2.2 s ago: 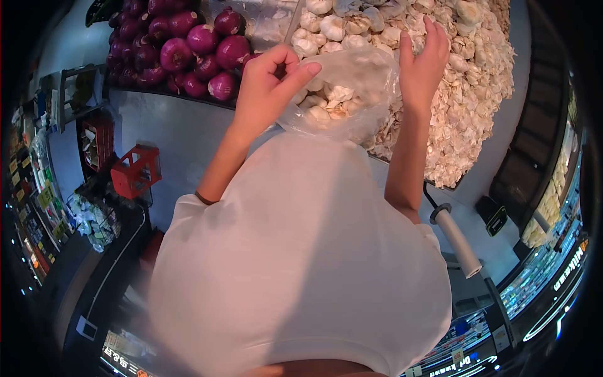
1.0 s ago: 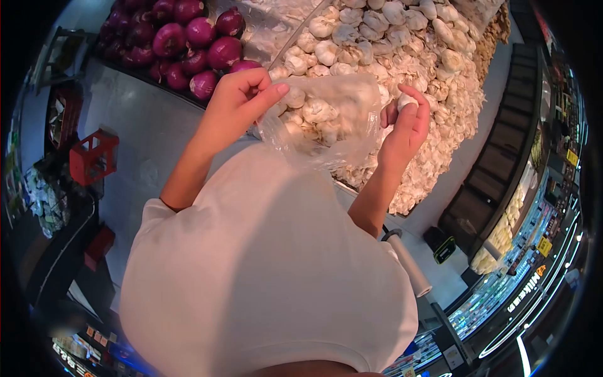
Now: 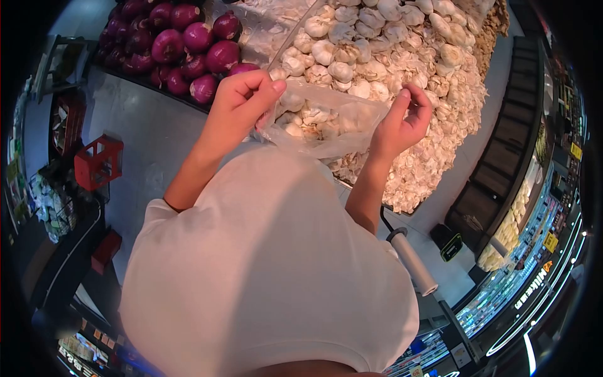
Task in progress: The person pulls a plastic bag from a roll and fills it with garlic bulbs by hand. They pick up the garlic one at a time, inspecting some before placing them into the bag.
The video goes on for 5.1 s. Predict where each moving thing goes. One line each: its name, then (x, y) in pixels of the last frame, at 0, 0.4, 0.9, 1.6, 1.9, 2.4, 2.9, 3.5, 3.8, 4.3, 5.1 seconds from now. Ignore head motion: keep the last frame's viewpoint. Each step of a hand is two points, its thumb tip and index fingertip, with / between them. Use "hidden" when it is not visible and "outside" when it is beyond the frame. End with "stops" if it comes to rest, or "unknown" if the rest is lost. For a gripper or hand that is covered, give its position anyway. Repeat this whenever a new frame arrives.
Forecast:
clear plastic bag: (322, 120) (328, 117) (324, 117) (338, 111) (337, 111) (328, 117) (328, 114) (326, 113) (325, 115) (317, 108) (331, 109)
white garlic bulb: hidden (393, 87) (401, 88) (297, 122) hidden hidden hidden hidden hidden hidden hidden
white garlic bulb: hidden hidden hidden hidden hidden hidden (402, 102) (404, 97) (411, 98) (328, 123) hidden
left hand: (282, 83)/(266, 109) (287, 82)/(269, 107) (285, 83)/(266, 108) (292, 88)/(273, 113) (292, 87)/(275, 114) (289, 87)/(271, 114) (293, 85)/(272, 110) stops
right hand: (403, 92)/(410, 83) (391, 95)/(403, 83) (398, 92)/(410, 84) (289, 134)/(302, 106) (282, 122)/(282, 100) (401, 95)/(412, 89) (399, 104)/(409, 98) (394, 97)/(411, 91) (399, 95)/(418, 92) (318, 134)/(337, 113) (423, 70)/(439, 67)

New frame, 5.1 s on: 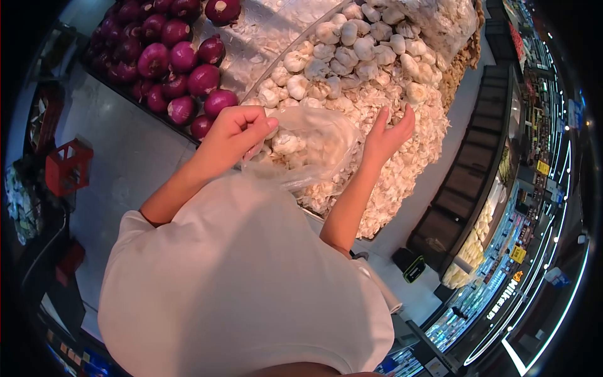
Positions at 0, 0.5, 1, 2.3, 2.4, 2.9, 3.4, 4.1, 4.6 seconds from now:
white garlic bulb: hidden (389, 99) (387, 94) (340, 137) (299, 139) hidden hidden hidden hidden
right hand: (388, 108)/(404, 105) (379, 103)/(396, 98) (379, 98)/(391, 95) (338, 137)/(338, 118) (293, 145)/(291, 125) (269, 143)/(265, 134) (398, 130)/(407, 128) (388, 130)/(407, 133) (383, 134)/(400, 132)

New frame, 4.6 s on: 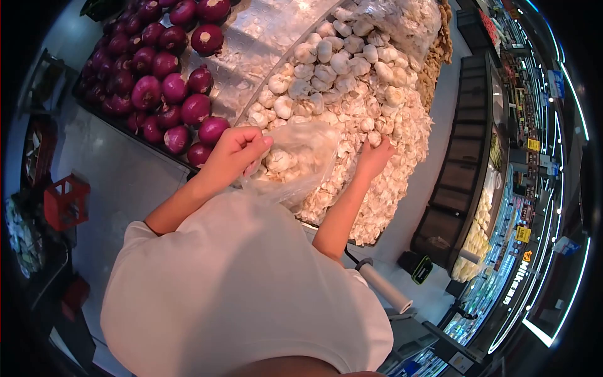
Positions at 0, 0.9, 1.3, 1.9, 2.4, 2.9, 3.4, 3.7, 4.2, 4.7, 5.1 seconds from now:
white garlic bulb: (374, 139) (375, 138) (296, 152) (267, 160) hidden hidden hidden hidden hidden hidden hidden
white garlic bulb: hidden hidden hidden hidden hidden (328, 119) (325, 121) (327, 123) (326, 123) (337, 130) (266, 161)
right hand: (368, 140)/(384, 136) (369, 137)/(378, 134) (291, 160)/(302, 137) (253, 164)/(256, 142) (318, 130)/(322, 123) (337, 122)/(348, 111) (320, 123)/(333, 112) (322, 123)/(334, 113) (324, 125)/(337, 111) (335, 136)/(349, 121) (250, 168)/(255, 145)

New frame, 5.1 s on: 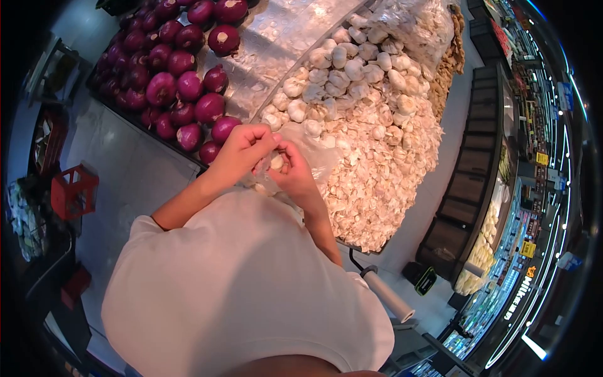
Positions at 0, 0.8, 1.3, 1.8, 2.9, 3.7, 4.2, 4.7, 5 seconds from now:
clear plastic bag: (297, 162) (302, 158) (302, 162) (308, 167) (301, 163) (302, 149) (302, 153) stops
white garlic bulb: hidden hidden hidden hidden hidden hidden (354, 142) (303, 154) (271, 164)
left hand: (279, 137)/(267, 156) (280, 139)/(265, 159) (269, 138)/(256, 156) (278, 134)/(265, 154) (279, 139)/(263, 158) (278, 126)/(263, 144) (275, 130)/(262, 148) (273, 130)/(260, 148) (266, 124)/(256, 140)
right hand: (262, 168)/(268, 146) (258, 172)/(261, 153) (265, 168)/(269, 148) (278, 160)/(282, 146) (330, 152)/(339, 133) (337, 152)/(340, 135) (349, 145)/(358, 134) (300, 166)/(316, 143) (267, 174)/(267, 155)

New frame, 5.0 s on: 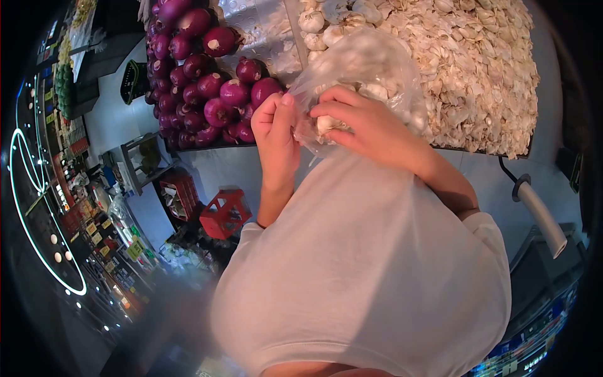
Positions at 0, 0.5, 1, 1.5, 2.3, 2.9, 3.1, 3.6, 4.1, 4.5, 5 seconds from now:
clear plastic bag: (358, 90) (359, 92) (354, 100) (359, 107) (354, 109) (358, 105) (357, 103) (355, 104) (346, 105) (344, 115) (351, 100)
white garlic bulb: hidden hidden hidden hidden (369, 40) (325, 119) (334, 117) hidden hidden hidden hidden
left hand: (285, 95)/(290, 116) (284, 97)/(290, 122) (275, 98)/(286, 118) (278, 99)/(288, 121) (277, 100)/(287, 124) (277, 99)/(289, 122) (277, 99)/(288, 125) (281, 96)/(290, 121) (255, 96)/(268, 114) (248, 94)/(260, 114) (251, 93)/(263, 115)
right hand: (334, 136)/(318, 118) (339, 124)/(326, 117) (333, 128)/(325, 120) (396, 44)/(394, 16) (376, 51)/(380, 32) (329, 134)/(313, 108) (328, 130)/(317, 115) (327, 140)/(326, 128) (335, 141)/(332, 131) (346, 123)/(339, 110) (426, 29)/(446, 1)

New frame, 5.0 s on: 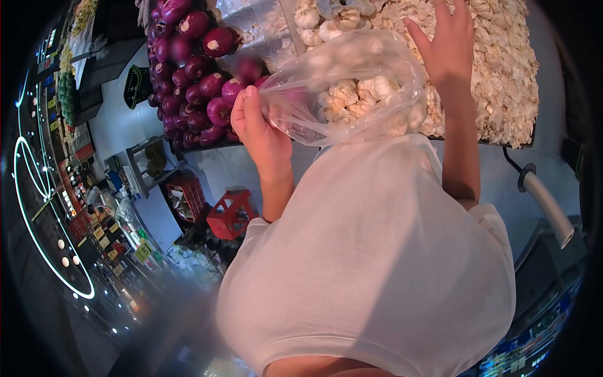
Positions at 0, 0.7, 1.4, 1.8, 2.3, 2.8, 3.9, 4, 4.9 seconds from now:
clear plastic bag: (347, 90) (342, 96) (335, 99) (347, 96) (344, 91) (347, 97) (329, 102) (330, 102) (342, 94)
white garlic bulb: hidden hidden hidden hidden hidden hidden (359, 63) (343, 79) hidden
left hand: (248, 87)/(261, 107) (251, 90)/(264, 103) (263, 94)/(277, 114) (270, 100)/(285, 118) (272, 94)/(283, 111) (275, 91)/(283, 112) (271, 92)/(284, 109) (271, 93)/(284, 110) (283, 131)/(292, 139)
right hand: (418, 18)/outside (380, 51)/(370, 37) (352, 107)/(340, 85) (333, 110)/(322, 101) (335, 103)/(323, 91) (400, 48)/(394, 27) (357, 81)/(367, 45) (342, 97)/(343, 63) (337, 120)/(322, 97)

